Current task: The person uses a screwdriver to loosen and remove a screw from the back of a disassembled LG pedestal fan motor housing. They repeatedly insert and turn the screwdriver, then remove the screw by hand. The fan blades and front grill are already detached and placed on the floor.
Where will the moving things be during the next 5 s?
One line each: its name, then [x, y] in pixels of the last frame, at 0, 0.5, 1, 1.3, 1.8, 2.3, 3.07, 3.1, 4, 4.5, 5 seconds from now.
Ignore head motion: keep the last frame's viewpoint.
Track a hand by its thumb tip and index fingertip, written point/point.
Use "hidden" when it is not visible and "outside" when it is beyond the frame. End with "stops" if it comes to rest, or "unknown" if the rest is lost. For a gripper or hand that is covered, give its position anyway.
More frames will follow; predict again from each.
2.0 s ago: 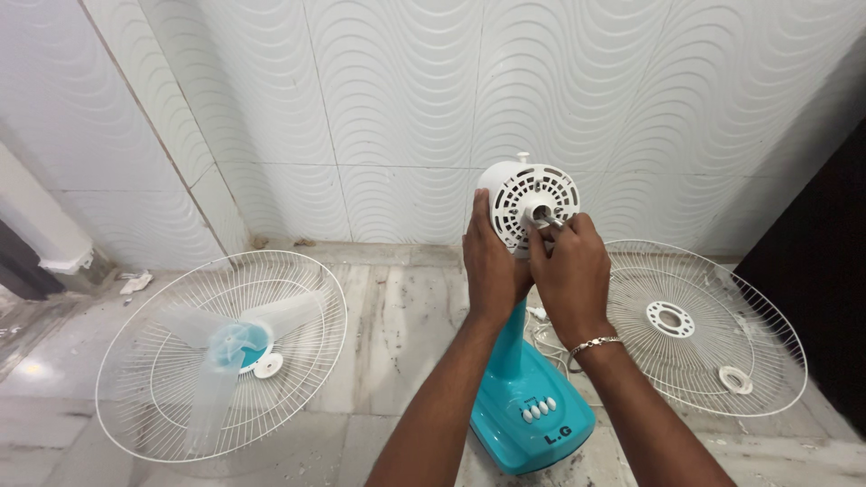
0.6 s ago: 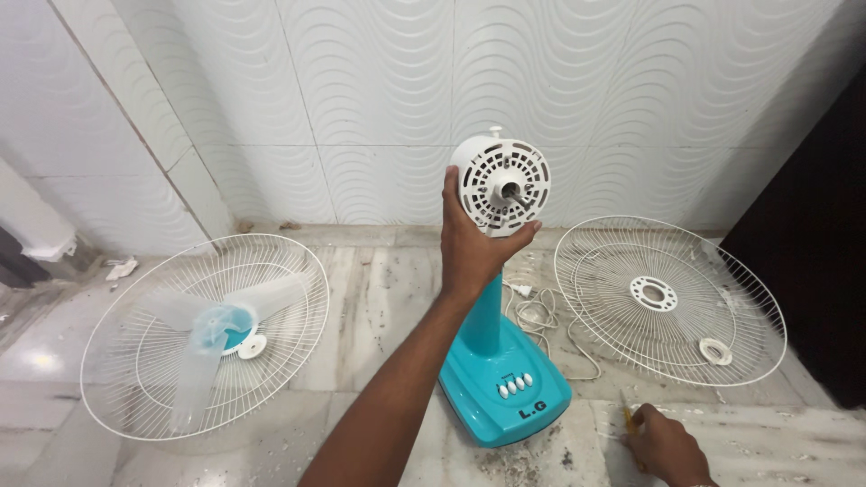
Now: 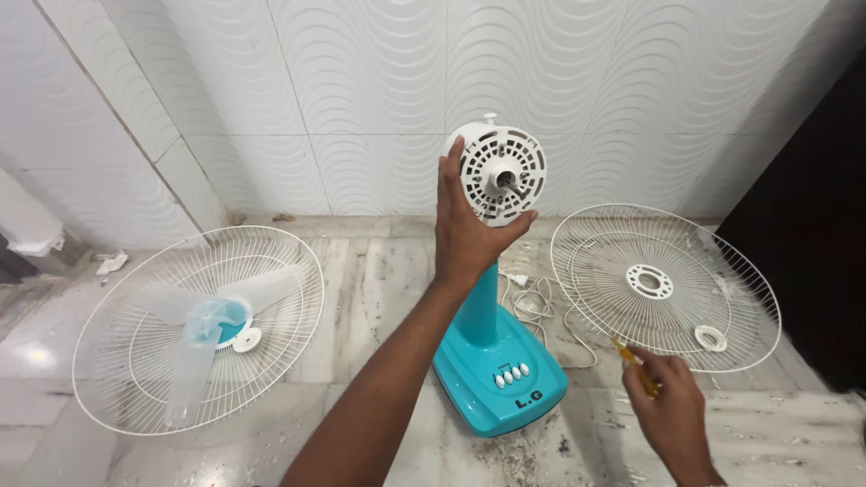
yellow-handled screwdriver: [635, 365] [636, 252] [552, 208] [568, 211] [554, 230] [545, 223] [540, 223] [540, 224] [528, 213] [536, 220] [548, 227]
right hand: [626, 369]/[632, 348] [633, 262]/[640, 248] [547, 221]/[554, 196] [565, 221]/[569, 204] [550, 239]/[560, 219] [541, 230]/[548, 212] [536, 235]/[540, 212] [535, 235]/[539, 212] [522, 225]/[531, 215] [525, 206]/[532, 227] [546, 239]/[554, 219]

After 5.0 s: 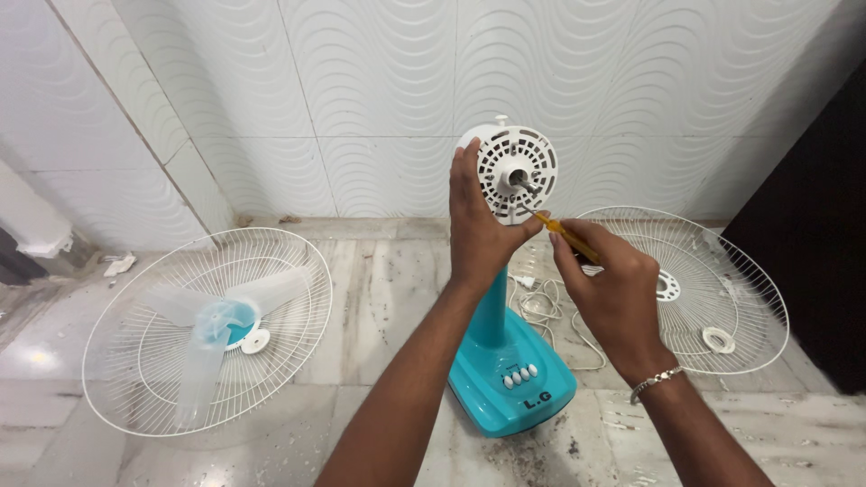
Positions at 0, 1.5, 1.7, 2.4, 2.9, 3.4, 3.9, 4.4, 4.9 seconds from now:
right hand: [556, 241]/[565, 222] [574, 214]/[556, 234] [570, 225]/[568, 224] [550, 232]/[555, 215] [540, 223]/[556, 228] [581, 236]/[573, 238] [548, 244]/[554, 219] [547, 241]/[542, 215] [556, 211]/[544, 228]

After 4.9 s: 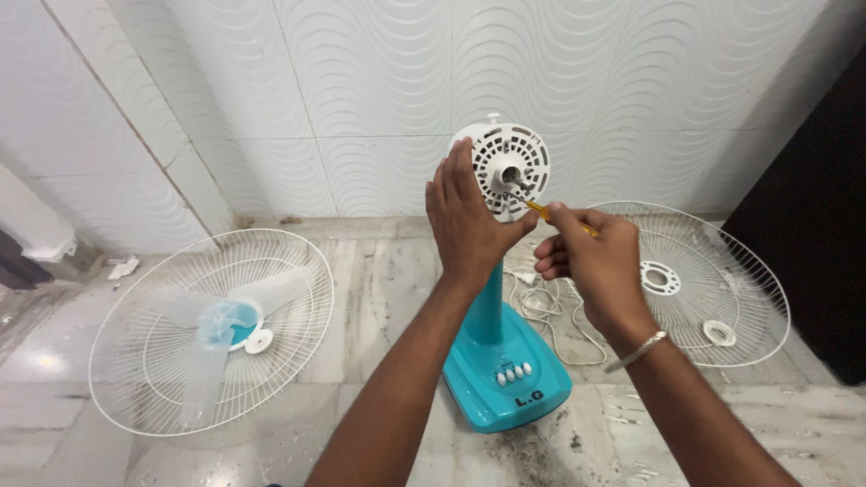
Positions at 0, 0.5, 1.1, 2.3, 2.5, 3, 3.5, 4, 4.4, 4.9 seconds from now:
yellow-handled screwdriver: [552, 216] [555, 222] [547, 218] [553, 226] [555, 226] [534, 223] [555, 218] [546, 231] [543, 229] [538, 215]
right hand: [554, 205]/[542, 221] [547, 226]/[552, 205] [538, 222]/[539, 204] [548, 233]/[550, 212] [551, 237]/[554, 212] [535, 230]/[531, 217] [556, 207]/[542, 218] [541, 241]/[543, 215] [543, 242]/[537, 215] [528, 215]/[535, 213]

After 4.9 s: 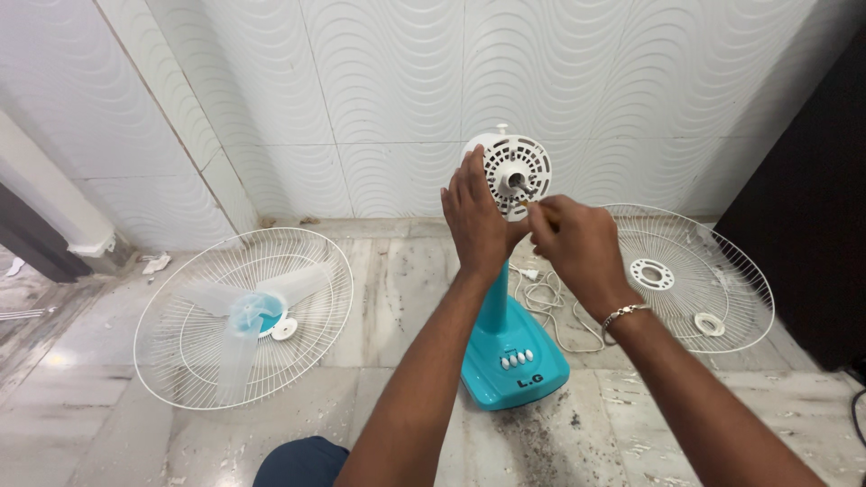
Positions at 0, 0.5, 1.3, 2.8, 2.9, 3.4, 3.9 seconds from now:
right hand: [530, 211]/[536, 209] [550, 220]/[553, 207] [539, 234]/[532, 209] [532, 216]/[529, 221] [539, 211]/[528, 225] [542, 228]/[543, 210] [540, 234]/[537, 211]

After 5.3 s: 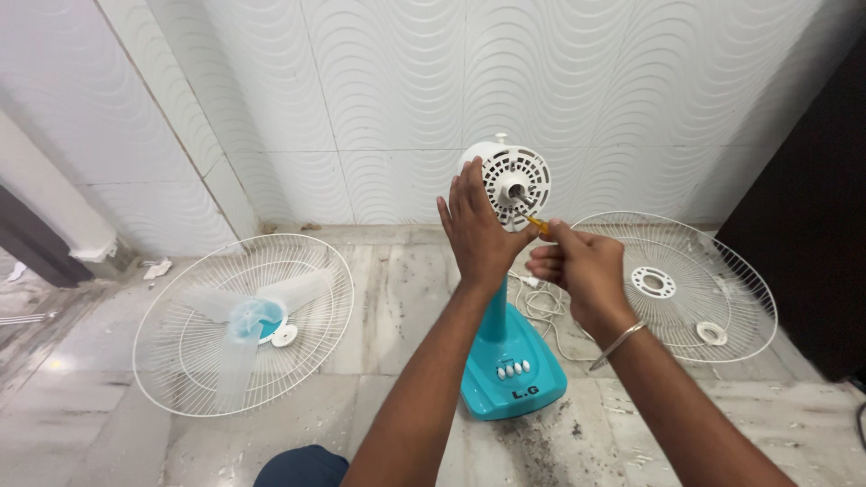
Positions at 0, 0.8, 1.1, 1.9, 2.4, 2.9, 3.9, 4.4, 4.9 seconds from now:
yellow-handled screwdriver: [544, 227] [542, 231] [542, 230] [546, 227] [553, 228] [543, 229] [542, 229] [529, 228] [526, 226]
right hand: [553, 220]/[537, 234] [543, 241]/[538, 218] [543, 240]/[538, 218] [552, 217]/[539, 233] [553, 236]/[554, 216] [544, 240]/[538, 217] [539, 221]/[530, 228] [524, 228]/[529, 248] [528, 222]/[516, 254]

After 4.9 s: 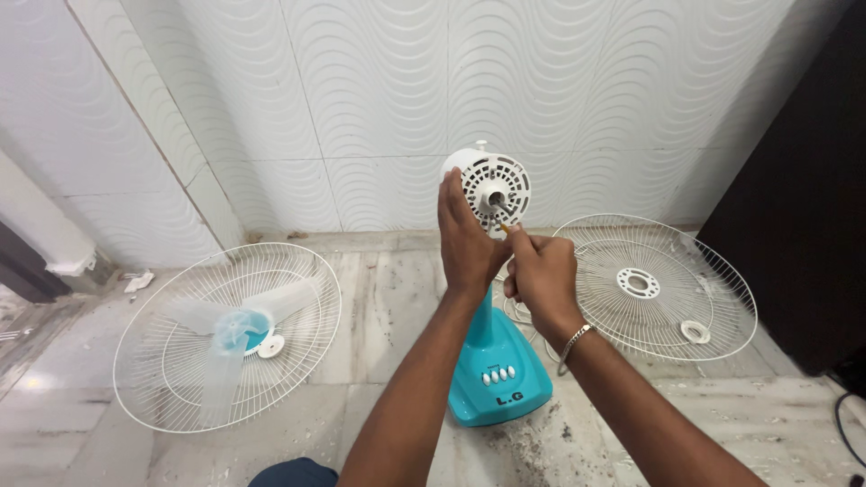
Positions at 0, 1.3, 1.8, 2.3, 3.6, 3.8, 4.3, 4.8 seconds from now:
yellow-handled screwdriver: [511, 231] [521, 241] [522, 240] [528, 240] [513, 234] [513, 234] [517, 237] [529, 241]
right hand: [513, 228]/[502, 260] [509, 247]/[514, 228] [513, 247]/[516, 228] [519, 247]/[522, 227] [504, 231]/[515, 253] [505, 231]/[509, 253] [508, 227]/[502, 260] [528, 239]/[520, 248]

